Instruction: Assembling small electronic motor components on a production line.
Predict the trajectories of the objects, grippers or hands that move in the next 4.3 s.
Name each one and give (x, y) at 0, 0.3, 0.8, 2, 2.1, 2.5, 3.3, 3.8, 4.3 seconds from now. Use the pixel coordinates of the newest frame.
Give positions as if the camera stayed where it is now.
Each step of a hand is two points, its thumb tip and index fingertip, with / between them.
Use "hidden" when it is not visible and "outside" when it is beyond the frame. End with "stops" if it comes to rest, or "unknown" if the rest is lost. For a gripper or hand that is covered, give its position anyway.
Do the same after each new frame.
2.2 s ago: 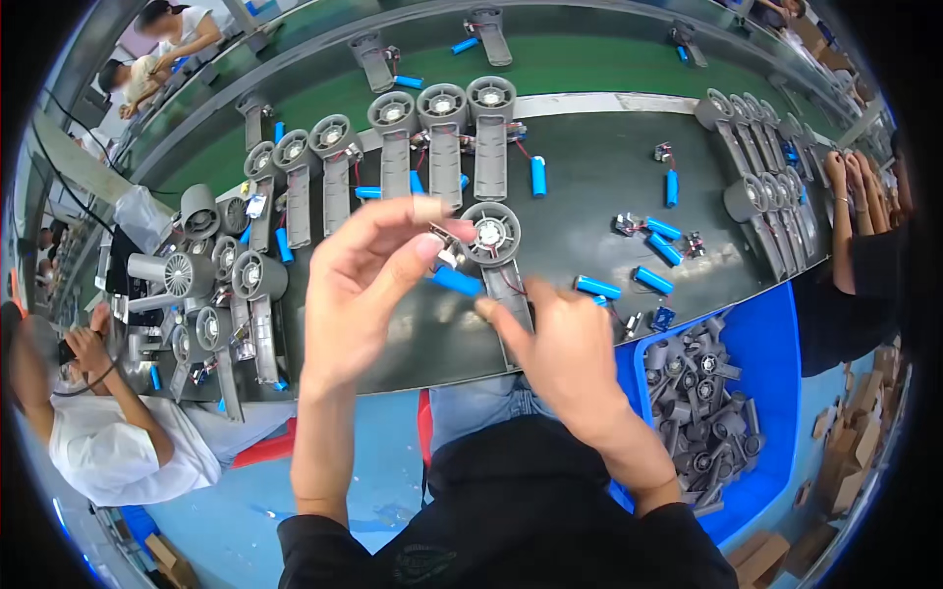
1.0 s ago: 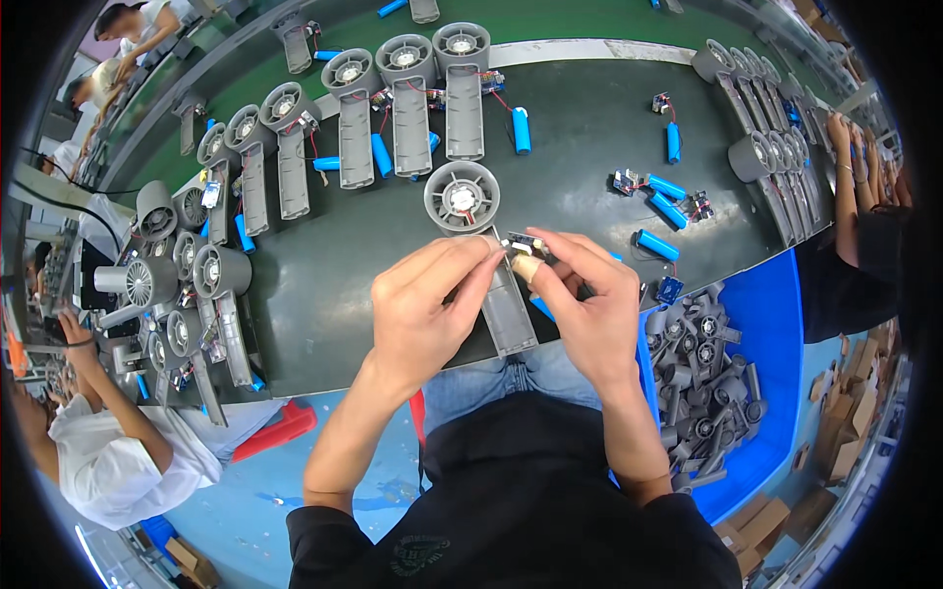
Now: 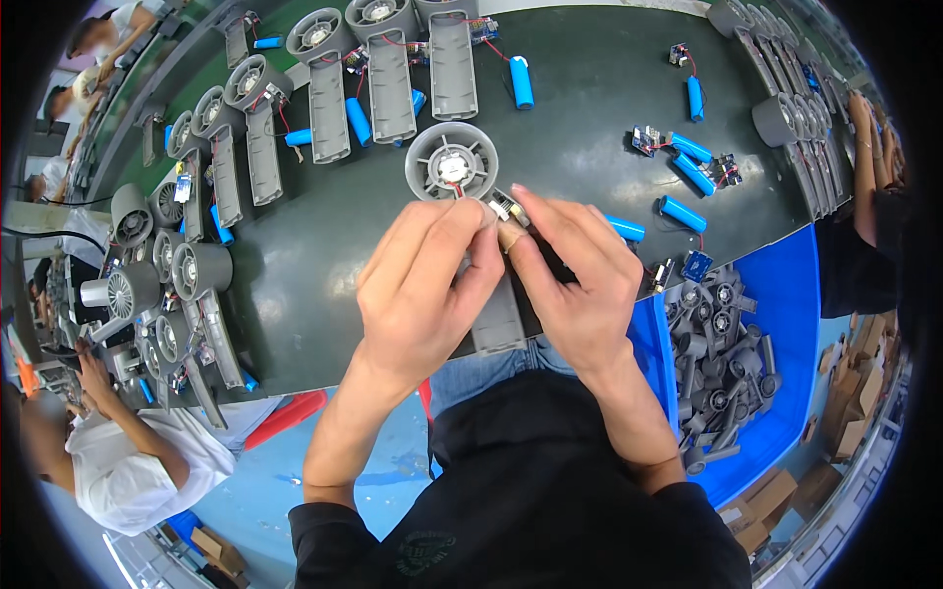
gray fan housing with motor: (461, 188) (456, 186) (455, 187) (451, 190) (452, 190) (452, 196) outside outside outside
circuit board with blue battery: (508, 211) (506, 211) (510, 214) (507, 222) (507, 222) (505, 227) outside outside outside
left hand: (481, 232)/(484, 217) (482, 234)/(486, 210) (482, 232)/(487, 208) (472, 230)/(488, 209) (470, 230)/(489, 210) (469, 234)/(489, 220) outside outside outside
right hand: (517, 237)/(520, 191) (512, 237)/(516, 190) (514, 236)/(516, 192) (510, 243)/(515, 205) (509, 243)/(514, 206) (512, 248)/(512, 213) outside outside (723, 31)/(724, 0)

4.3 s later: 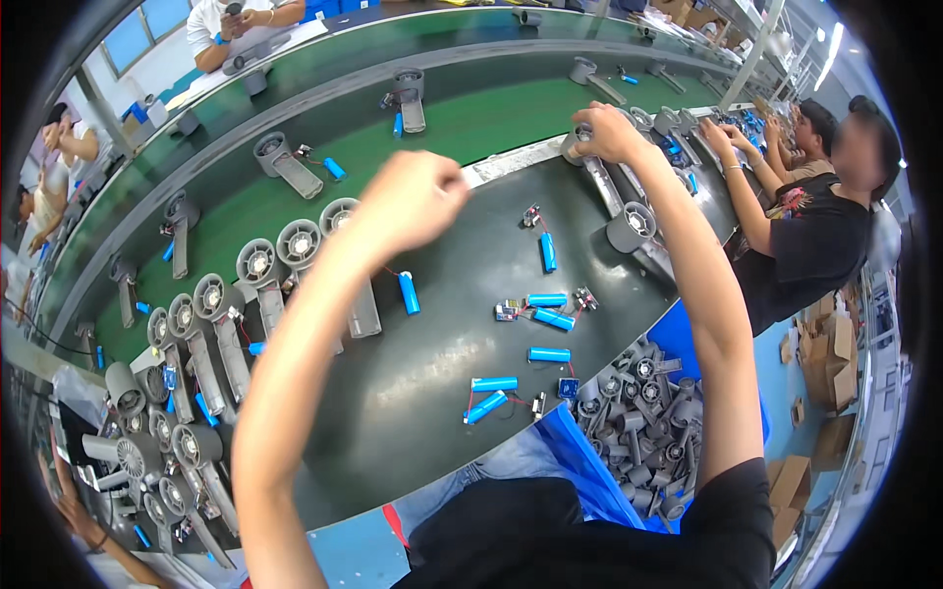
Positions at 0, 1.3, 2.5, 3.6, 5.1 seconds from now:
gray fan housing with motor: (592, 162) (413, 451) (392, 408) (376, 386) (377, 388)
circuit board with blue battery: (544, 243) (402, 374) (433, 371) stops
left hand: (458, 189)/(451, 181) (387, 405)/(375, 372) (399, 394)/(395, 382) (401, 402)/(395, 393) (406, 400)/(400, 394)
right hand: (575, 151)/(574, 117) (426, 409)/(397, 361) (434, 393)/(420, 364) (434, 395)/(425, 372) (440, 393)/(428, 362)

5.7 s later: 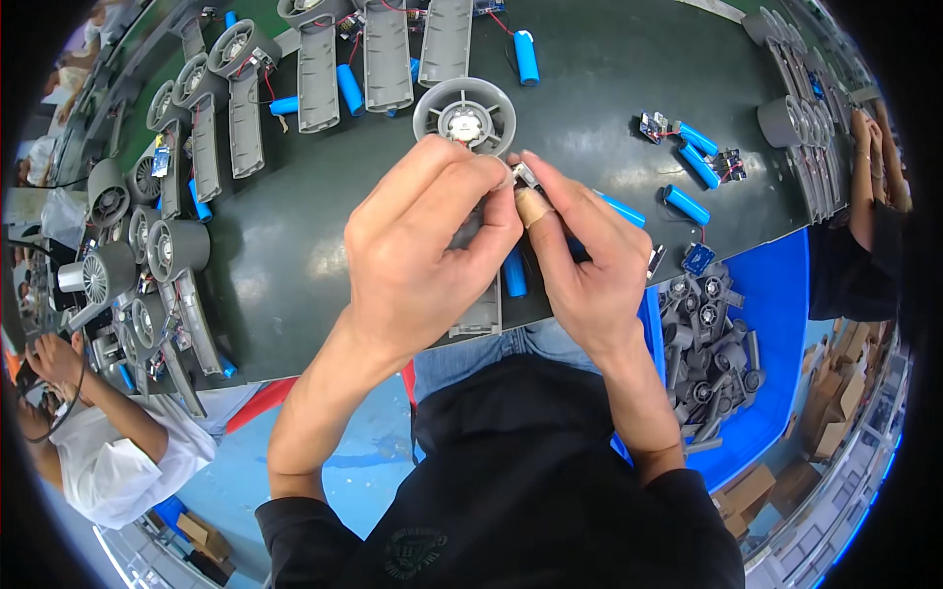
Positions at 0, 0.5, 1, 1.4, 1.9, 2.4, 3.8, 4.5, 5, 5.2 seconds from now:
gray fan housing with motor: (469, 144) (472, 142) (471, 143) (470, 144) (480, 167) (486, 168) (499, 216) outside outside outside
circuit board with blue battery: (525, 177) (531, 180) (531, 186) (531, 189) (543, 203) (546, 207) (548, 207) (687, 61) hidden outside
right hand: (524, 205)/(528, 156) (526, 208)/(531, 163) (530, 206)/(532, 164) (536, 209)/(533, 166) (533, 226)/(542, 183) (533, 228)/(548, 186) (553, 229)/(551, 183) (613, 151)/(656, 62) outside outside

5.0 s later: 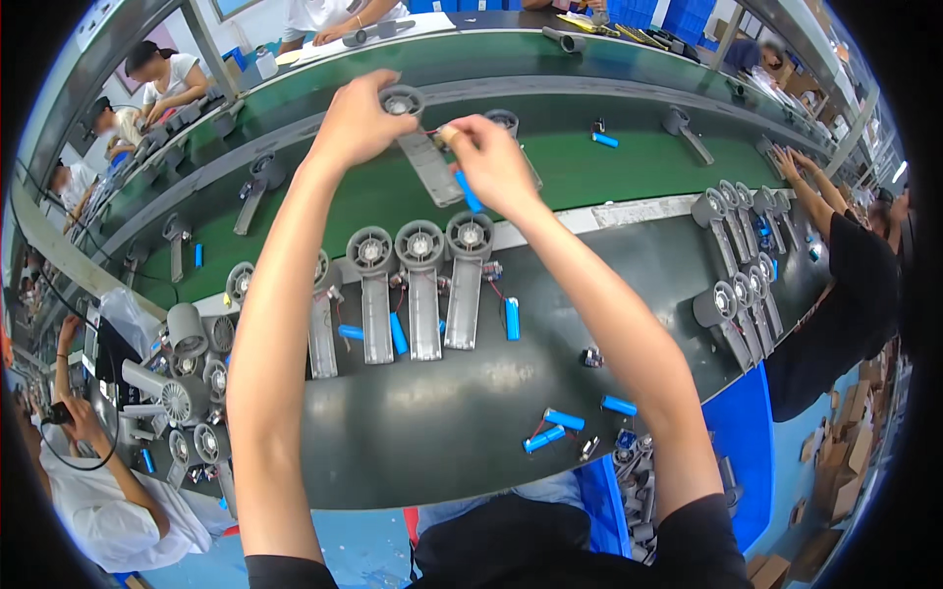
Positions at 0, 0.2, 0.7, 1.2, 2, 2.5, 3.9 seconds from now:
gray fan housing with motor: (420, 147) (408, 154) (350, 174) stops
circuit board with blue battery: (457, 169) (442, 154) (408, 179) stops
gray fan housing with motor: (507, 133) (507, 133) (492, 154) (486, 288) (463, 422) (461, 409) (466, 410)
circuit board with blue battery: (603, 135) (603, 135) (583, 133) (626, 168) (539, 435) (509, 424) (488, 435)
left hand: (404, 123)/(389, 77) (396, 139)/(385, 107) (503, 137)/(473, 115) (507, 248)/(509, 168) (460, 454)/(472, 442) (470, 427)/(470, 418) (466, 432)/(467, 427)
right hand: (445, 132)/(446, 133) (425, 146)/(431, 145) (573, 123)/(588, 122) (634, 155)/(627, 137) (550, 440)/(528, 421) (518, 429)/(502, 408) (494, 445)/(493, 424)

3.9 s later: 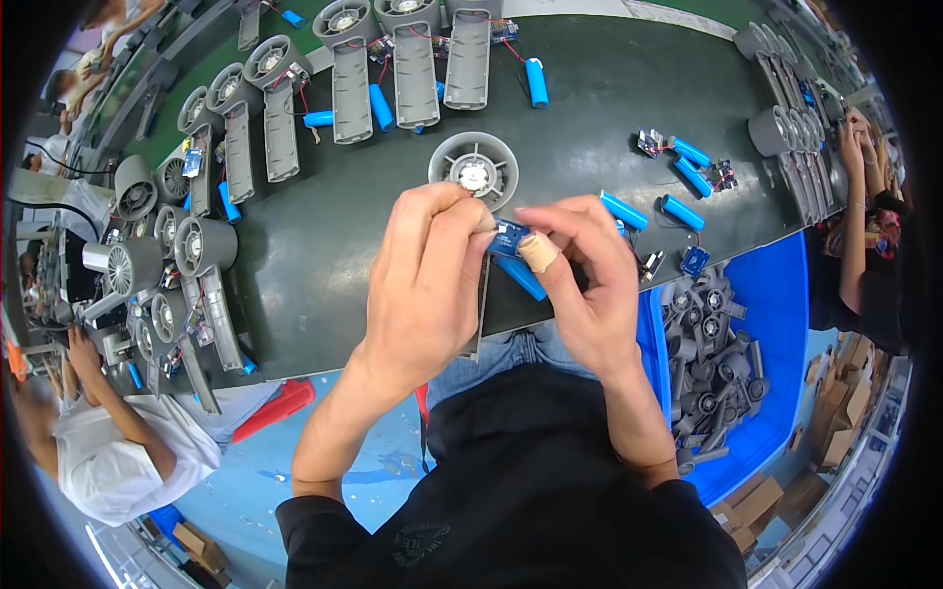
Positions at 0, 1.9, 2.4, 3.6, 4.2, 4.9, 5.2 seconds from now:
gray fan housing with motor: (476, 191) (486, 212) (481, 209) (481, 209) (476, 207) (567, 18) outside
circuit board with blue battery: (510, 240) (534, 229) (541, 232) (528, 233) (521, 240) (626, 22) outside
left hand: (478, 230)/(479, 213) (496, 248)/(501, 232) (501, 246)/(503, 231) (500, 252)/(513, 232) (499, 257)/(514, 239) (542, 2)/outside outside
right hand: (519, 252)/(518, 219) (540, 251)/(534, 209) (550, 250)/(549, 204) (524, 253)/(542, 215) (526, 262)/(532, 225) (611, 34)/(594, 0) outside

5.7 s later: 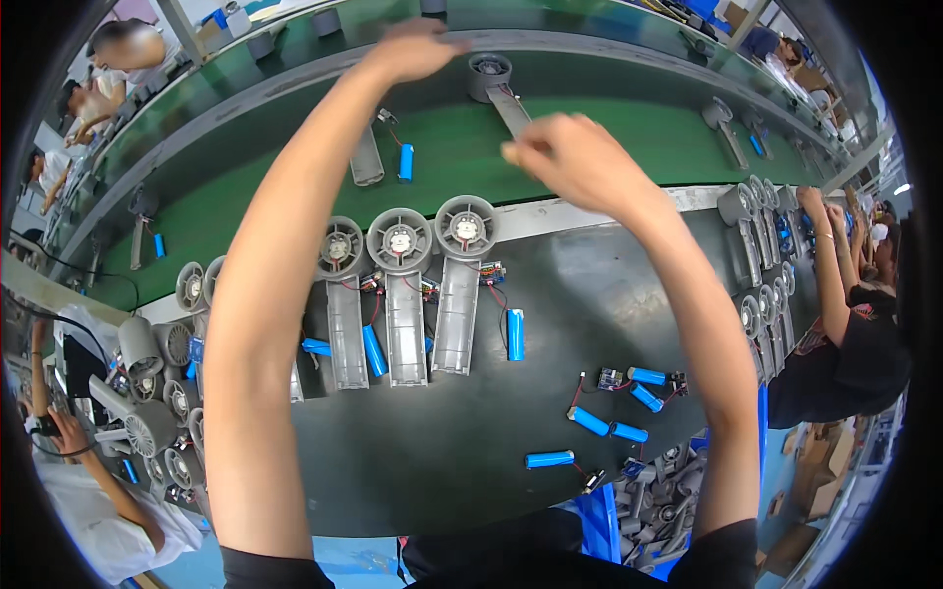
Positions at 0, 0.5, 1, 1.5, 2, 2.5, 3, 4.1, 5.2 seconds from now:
gray fan housing with motor: (500, 93) (515, 87) (453, 465) (448, 459) (448, 461) (451, 446) (450, 452) stops
circuit board with blue battery: (619, 378) (619, 378) (640, 378) (599, 484) (512, 467) (500, 461) (487, 462) (482, 462) (485, 471)
left hand: (474, 51)/(440, 30) (521, 42)/(498, 13) (479, 457)/(487, 395) (444, 498)/(457, 482) (460, 462)/(452, 449) (456, 460)/(461, 459) (450, 462)/(457, 464) (457, 465)/(463, 469) (455, 469)/(462, 467)
right hand: (512, 157)/(525, 158) (623, 369)/(619, 346) (646, 365)/(655, 347) (628, 463)/(622, 436) (521, 453)/(515, 430) (495, 466)/(501, 430) (485, 468)/(486, 441) (486, 465)/(486, 440) (484, 467)/(489, 453)

